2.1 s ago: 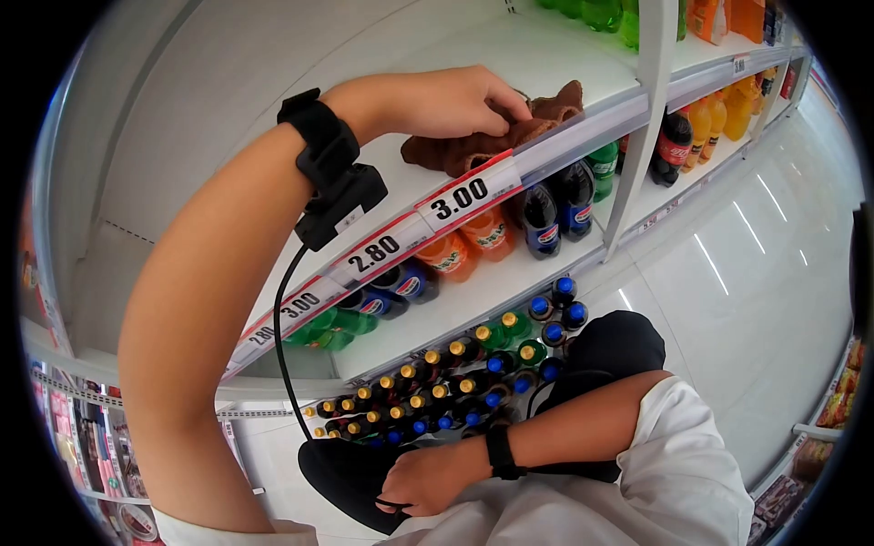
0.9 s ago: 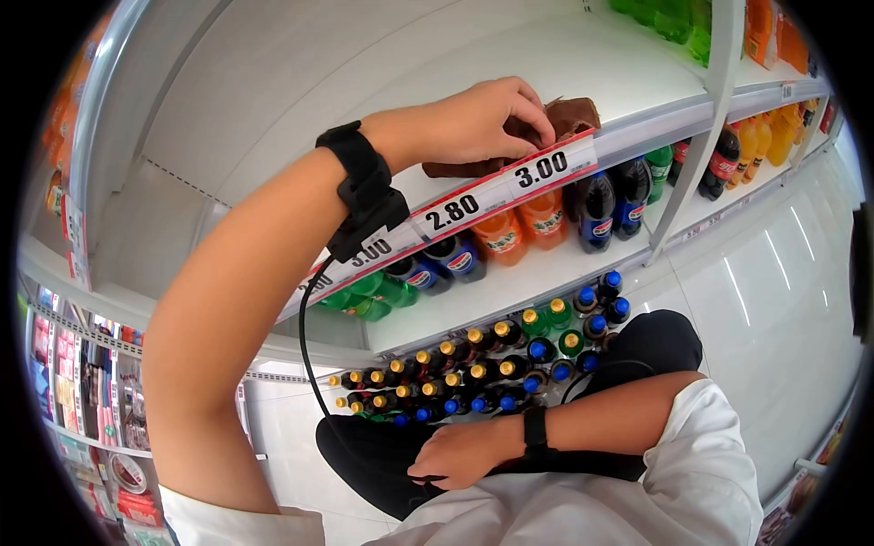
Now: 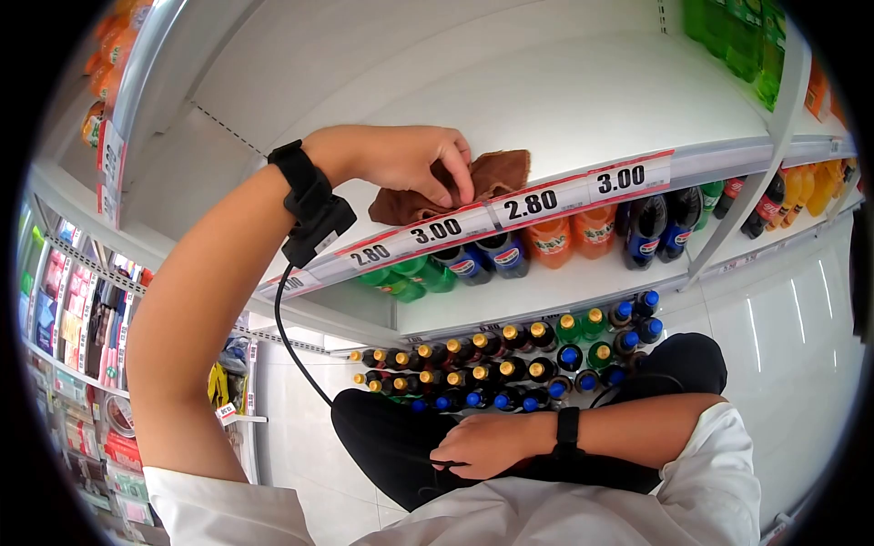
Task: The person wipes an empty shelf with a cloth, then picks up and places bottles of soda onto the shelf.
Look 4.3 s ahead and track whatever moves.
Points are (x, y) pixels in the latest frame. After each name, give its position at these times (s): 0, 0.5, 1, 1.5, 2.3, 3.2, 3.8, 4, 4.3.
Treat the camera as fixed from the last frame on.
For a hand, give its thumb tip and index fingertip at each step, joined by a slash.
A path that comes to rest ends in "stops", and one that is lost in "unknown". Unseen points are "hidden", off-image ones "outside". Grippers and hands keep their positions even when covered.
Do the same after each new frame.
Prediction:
brown cloth: (457, 188) (388, 213) (343, 232) (307, 247) (239, 218) (525, 360) (538, 277) (534, 286) (534, 286)
left hand: (445, 200)/(458, 202) (366, 232)/(379, 232) (320, 249)/(333, 247) (278, 271)/(287, 268) (214, 243)/(211, 237) (464, 375)/(460, 366) (388, 341)/(386, 331) (393, 347)/(392, 339) (403, 349)/(402, 343)
right hand: (458, 468)/(449, 462) (457, 468)/(444, 464) (455, 468)/(445, 463) (454, 466)/(445, 462) (457, 467)/(440, 457) (476, 353)/(474, 352) (516, 282)/(506, 259) (544, 305)/(543, 290) (582, 296)/(581, 291)

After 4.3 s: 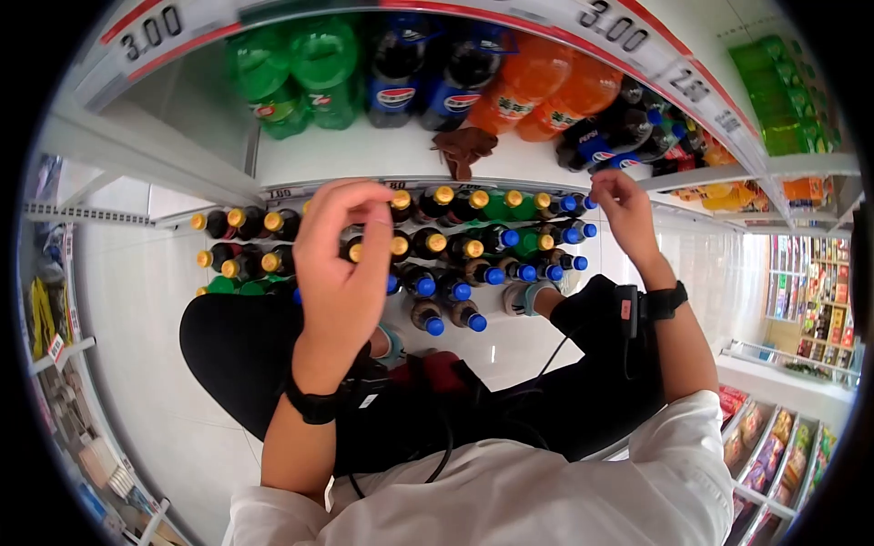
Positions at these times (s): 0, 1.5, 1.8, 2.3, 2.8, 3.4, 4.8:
3.00 price tag: (728, 117) (728, 117) (728, 117) (739, 134) (750, 156) hidden hidden
left hand: (383, 206)/(385, 192) (413, 269)/(416, 264) (449, 284)/(450, 279) (443, 279)/(445, 271) unknown
right hand: (595, 184)/(592, 179) (722, 163)/(726, 156) (773, 140)/(778, 126) (776, 149)/(773, 146) (779, 165)/(776, 165) (768, 122)/(766, 105) (677, 31)/(666, 19)

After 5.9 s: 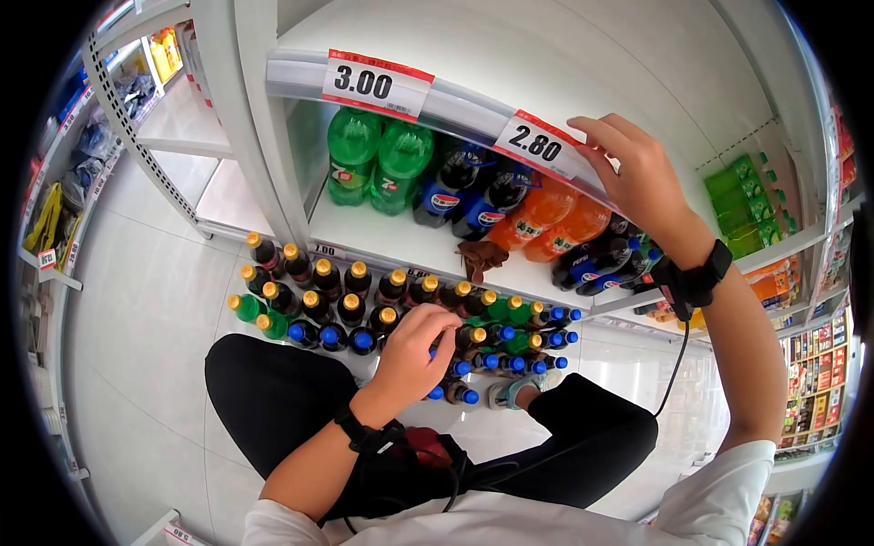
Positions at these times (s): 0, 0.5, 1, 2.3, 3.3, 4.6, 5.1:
2.80 price tag: (542, 146) (551, 147) (563, 157) (544, 144) (544, 144) hidden hidden
right hand: (587, 145)/(579, 131) (592, 146)/(585, 134) (603, 160)/(594, 142) unknown

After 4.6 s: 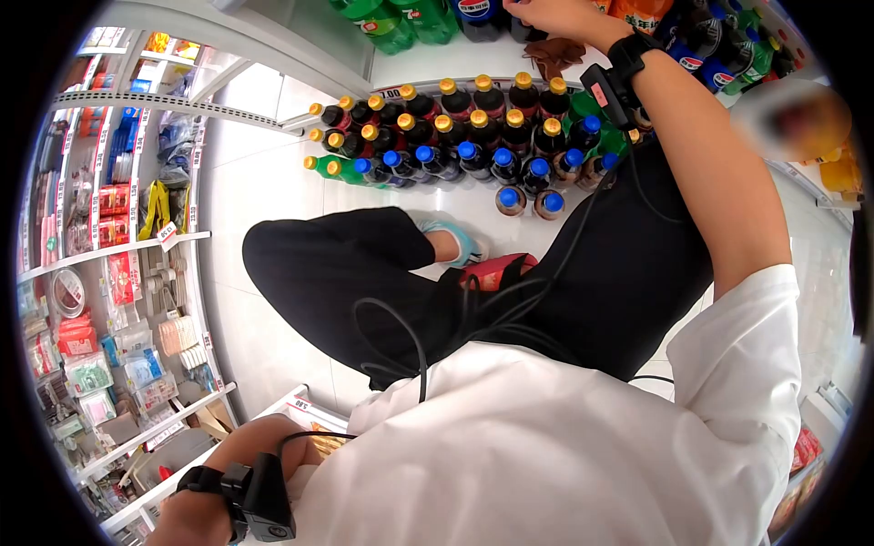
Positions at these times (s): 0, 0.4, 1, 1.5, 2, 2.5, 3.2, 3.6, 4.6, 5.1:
blue-capped Pepsi bottle with yellow label band: (549, 205) (549, 205) (549, 205) (549, 205) (549, 205) (549, 205) hidden hidden (576, 35) (553, 8)
blue-capped Pepsi bottle with yellow label band: (511, 201) (511, 201) (511, 201) (511, 201) (511, 201) (511, 201) (515, 203) (507, 207) outside outside

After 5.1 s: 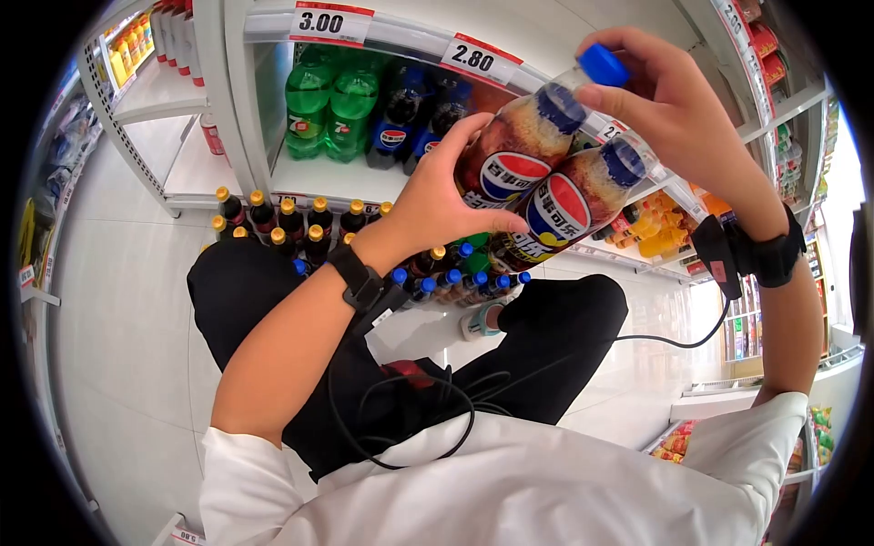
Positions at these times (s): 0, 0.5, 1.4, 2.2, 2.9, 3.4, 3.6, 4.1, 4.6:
blue-capped Pepsi bottle with yellow label band: (571, 202) (565, 172) (537, 76) (570, 119) (682, 120) (656, 94) (650, 91) stops
blue-capped Pepsi bottle with yellow label band: (523, 143) (464, 147) (428, 131) (492, 154) (521, 155) (509, 139) (509, 134) (511, 140) (505, 141)
left hand: (523, 219)/(497, 116) (486, 166)/(500, 134) (404, 92)/(471, 98) (502, 155)/(502, 124) (521, 159)/(519, 159) (510, 150)/(517, 146) (513, 147)/(517, 147) (507, 155)/(513, 157) (514, 152)/(505, 150)
right hand: (588, 93)/(587, 55) (603, 97)/(577, 12) (539, 21)/(550, 15) (578, 112)/(580, 107) (680, 106)/(686, 110) (649, 83)/(661, 88) (645, 81)/(657, 84) (651, 84)/(667, 90) (499, 210)/(504, 157)

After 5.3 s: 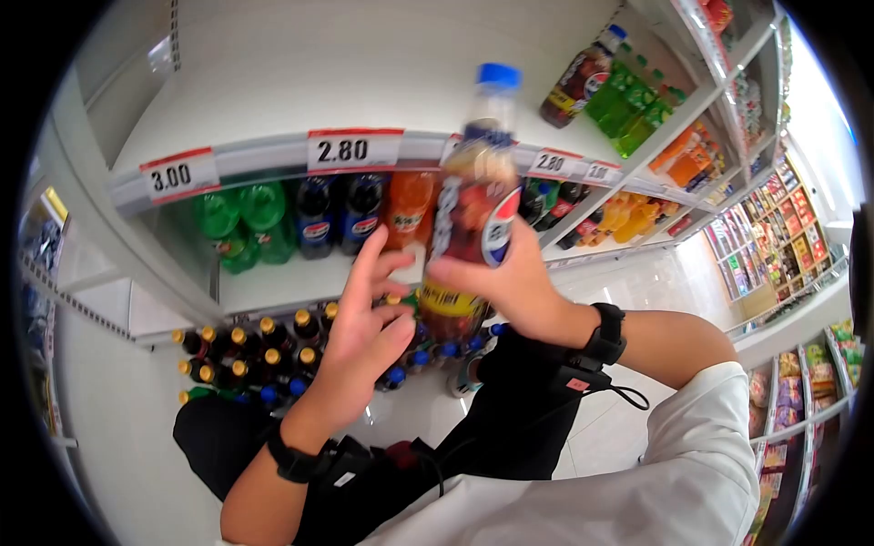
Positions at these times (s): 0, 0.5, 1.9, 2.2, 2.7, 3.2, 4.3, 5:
blue-capped Pepsi bottle with yellow label band: (472, 218) (649, 105) (612, 96) (612, 97) (642, 104) (652, 118) (598, 77) (579, 60)
left hand: (413, 315)/(384, 229) (417, 331)/(417, 283) (421, 302)/(425, 279) (423, 303)/(427, 284) (539, 257)/(539, 242) (648, 138)/(654, 128) (603, 129)/(596, 107) (584, 109)/(579, 88)
right hand: (439, 258)/(452, 208) (630, 97)/(644, 98) (591, 98)/(609, 94) (599, 106)/(622, 103) (538, 172)/(536, 174) (526, 230)/(530, 224) (471, 268)/(472, 255) (531, 218)/(528, 200)

